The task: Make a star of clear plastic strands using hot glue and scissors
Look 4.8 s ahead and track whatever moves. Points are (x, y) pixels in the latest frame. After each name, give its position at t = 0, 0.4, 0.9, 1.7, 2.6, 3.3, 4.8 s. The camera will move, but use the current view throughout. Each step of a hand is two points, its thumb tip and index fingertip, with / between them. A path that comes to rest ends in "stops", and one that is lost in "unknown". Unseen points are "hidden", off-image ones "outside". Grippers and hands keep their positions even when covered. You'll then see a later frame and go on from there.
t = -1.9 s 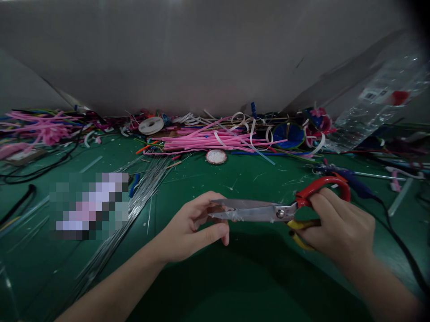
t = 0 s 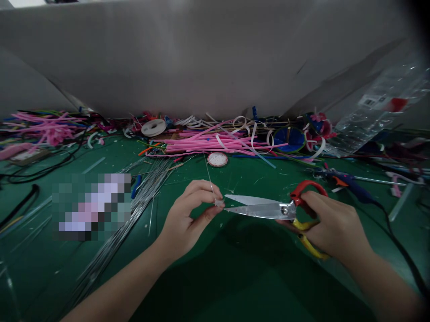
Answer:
red and yellow handled scissors: (288, 210) (289, 205) (282, 206) (276, 215) (276, 215) (286, 196) (278, 196)
glued star of clear plastic strands: (219, 203) (223, 202) (223, 191) (238, 213) (235, 210) (238, 206) (242, 224)
left hand: (218, 207)/(223, 208) (223, 210)/(227, 208) (218, 204)/(230, 188) (234, 233)/(248, 231) (234, 232)/(243, 232) (229, 222)/(247, 205) (234, 224)/(248, 222)
right hand: (289, 216)/(298, 208) (288, 212)/(305, 211) (271, 218)/(293, 202) (281, 219)/(290, 206) (286, 217)/(296, 210) (278, 208)/(298, 210) (282, 209)/(297, 209)

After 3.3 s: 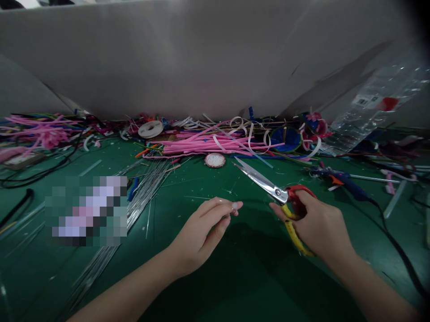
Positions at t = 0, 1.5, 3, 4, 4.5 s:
glued star of clear plastic strands: (234, 207) (239, 224) (247, 231) (245, 238) (244, 250)
left hand: (225, 223)/(243, 205) (231, 225)/(245, 222) (233, 215)/(239, 224) (242, 242)/(241, 245) (247, 255)/(242, 258)
right hand: (274, 208)/(294, 209) (279, 209)/(293, 208) (260, 238)/(254, 244) (259, 242)/(248, 228) (251, 252)/(247, 254)

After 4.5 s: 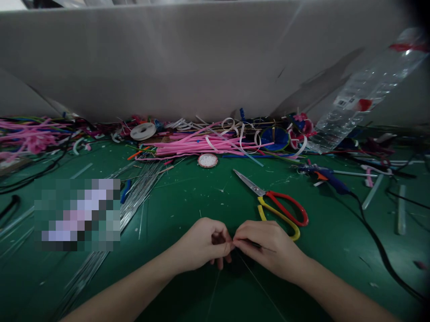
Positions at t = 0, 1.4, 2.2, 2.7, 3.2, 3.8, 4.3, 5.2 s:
glued star of clear plastic strands: (232, 244) (235, 228) (237, 229) (237, 228) (242, 229) (243, 235) (238, 230) (231, 232)
left hand: (235, 248)/(231, 251) (235, 227)/(231, 234) (234, 231)/(234, 233) (235, 228)/(232, 229) (239, 240)/(236, 238) (236, 253)/(248, 250) (235, 244)/(241, 244) (230, 224)/(225, 245)
right hand: (238, 245)/(235, 247) (242, 235)/(238, 241) (240, 232)/(237, 237) (239, 229)/(237, 235) (239, 226)/(245, 234) (241, 228)/(245, 239) (239, 228)/(232, 227) (241, 230)/(235, 231)

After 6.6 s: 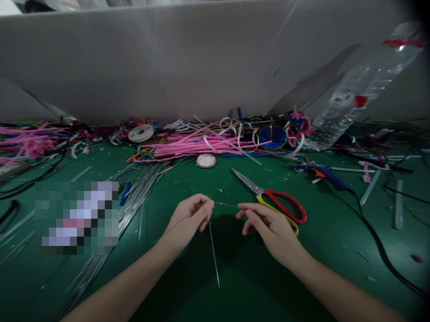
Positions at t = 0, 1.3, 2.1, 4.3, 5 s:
glued star of clear plastic strands: (209, 204) (213, 215) (217, 217) (266, 279) (248, 276)
left hand: (214, 202)/(212, 211) (206, 211)/(213, 223) (214, 221)/(218, 208) (234, 247)/(254, 234) (232, 272)/(240, 277)
right hand: (248, 213)/(238, 206) (269, 200)/(260, 200) (268, 201)/(260, 201) (270, 283)/(267, 273) (256, 251)/(253, 251)

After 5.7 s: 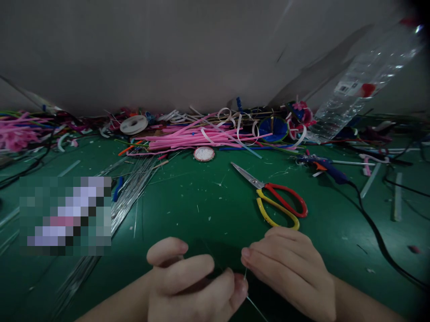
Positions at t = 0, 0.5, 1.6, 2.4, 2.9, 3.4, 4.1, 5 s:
red and yellow handled scissors: (262, 186) (262, 186) (262, 186) (262, 186) (264, 186) (261, 185) (242, 152) (236, 148)
glued star of clear plastic strands: (245, 284) (237, 258) (213, 200) (217, 211) (226, 216) (227, 216) (235, 221) (233, 215)
right hand: (261, 270)/(244, 260) (254, 250)/(240, 238) (250, 219)/(244, 214) (247, 241)/(247, 241) (269, 202)/(272, 196) (277, 207)/(280, 201) (252, 171)/(256, 164) (254, 168)/(252, 160)

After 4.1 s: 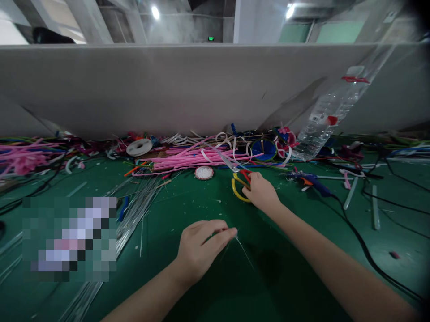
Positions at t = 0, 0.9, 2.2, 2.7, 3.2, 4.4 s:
single clear plastic strand: hidden hidden hidden (142, 212) (178, 217) (199, 190)
left hand: (226, 236)/(234, 231) (210, 219)/(218, 205) (153, 204)/(141, 211) (142, 215)/(129, 227) (180, 221)/(173, 226) (200, 192)/(204, 189)
right hand: (247, 187)/(250, 181) (248, 185)/(246, 178) (249, 191)/(245, 184) (249, 191)/(245, 184) (248, 194)/(243, 190) (243, 181)/(242, 173)

